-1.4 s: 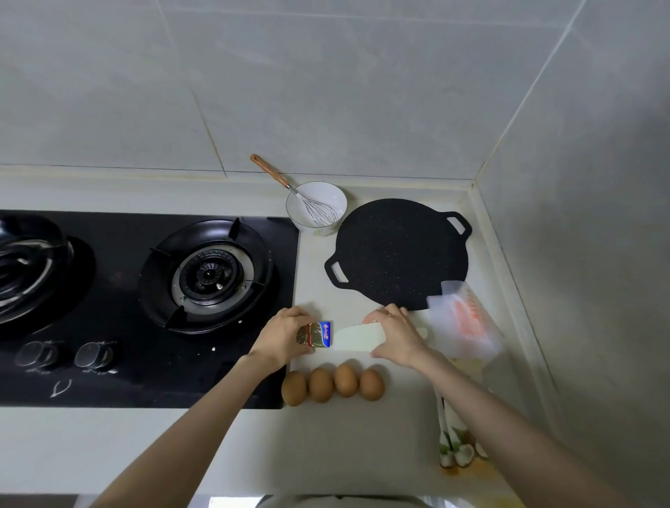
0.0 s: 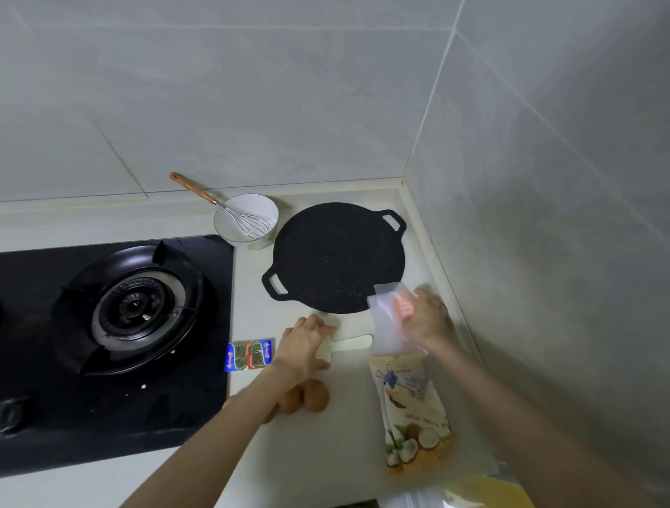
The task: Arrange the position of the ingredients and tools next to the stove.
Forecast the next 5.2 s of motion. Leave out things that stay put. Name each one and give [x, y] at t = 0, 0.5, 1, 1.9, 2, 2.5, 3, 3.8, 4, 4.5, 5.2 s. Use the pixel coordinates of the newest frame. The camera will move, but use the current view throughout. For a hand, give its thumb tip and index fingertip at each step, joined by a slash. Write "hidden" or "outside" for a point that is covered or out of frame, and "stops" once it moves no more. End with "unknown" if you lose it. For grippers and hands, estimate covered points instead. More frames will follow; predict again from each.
translucent plastic bag with red print: [394, 318] [398, 309] [364, 267] [384, 312] [393, 317] [400, 326] [451, 337] [444, 361] [433, 363] [436, 357] [433, 364]
coconut-print packets: [410, 411] [410, 411] [410, 411] [410, 411] [410, 411] [410, 411] [413, 416] [388, 401] [382, 400] stops
left hand: [329, 356]/[336, 320] [335, 348]/[337, 316] [346, 293]/[338, 261] [369, 310]/[373, 309] [381, 314]/[386, 312] [403, 311]/[400, 315] [383, 367]/[417, 351] [343, 413]/[384, 384] [327, 413]/[376, 372] [403, 415]/[393, 358] [397, 407]/[398, 355]
right hand: [402, 319]/[414, 297] [408, 303]/[413, 298] [366, 266]/[372, 258] [415, 308]/[388, 280] [418, 318]/[396, 283] [419, 337]/[397, 312] [462, 352]/[461, 321] [442, 367]/[451, 344] [433, 366]/[442, 341] [440, 375]/[436, 339] [439, 358]/[442, 326]

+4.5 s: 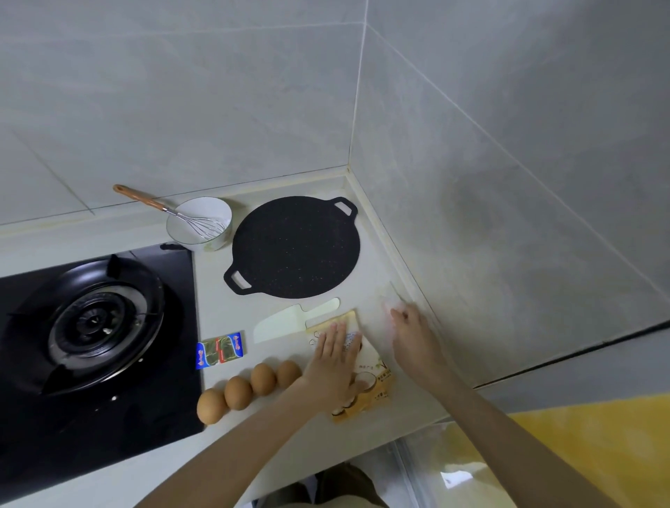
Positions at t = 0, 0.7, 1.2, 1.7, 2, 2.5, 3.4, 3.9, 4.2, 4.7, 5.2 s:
translucent plastic bag with red print: [394, 319] [391, 326] [383, 320] [387, 305] [389, 309] [383, 300] [383, 304] [377, 306] [383, 308] [379, 305] [365, 306]
coconut-print packets: [354, 367] [353, 369] [355, 367] [357, 368] [356, 367] [352, 366] [352, 366] [353, 367] [353, 366] [353, 366] [347, 381]
left hand: [371, 376]/[356, 328] [364, 370]/[360, 324] [358, 375]/[358, 330] [367, 387]/[362, 334] [362, 386]/[364, 334] [346, 382]/[363, 336] [346, 383]/[363, 336] [349, 384]/[364, 341] [348, 383]/[361, 340] [350, 380]/[360, 336] [302, 370]/[310, 334]
right hand: [400, 336]/[393, 305] [397, 320]/[396, 291] [394, 332]/[387, 306] [376, 338]/[358, 314] [417, 352]/[372, 319] [390, 345]/[362, 315] [388, 365]/[367, 332] [401, 321]/[382, 325] [388, 346]/[364, 315] [394, 324]/[370, 309] [363, 322]/[347, 307]

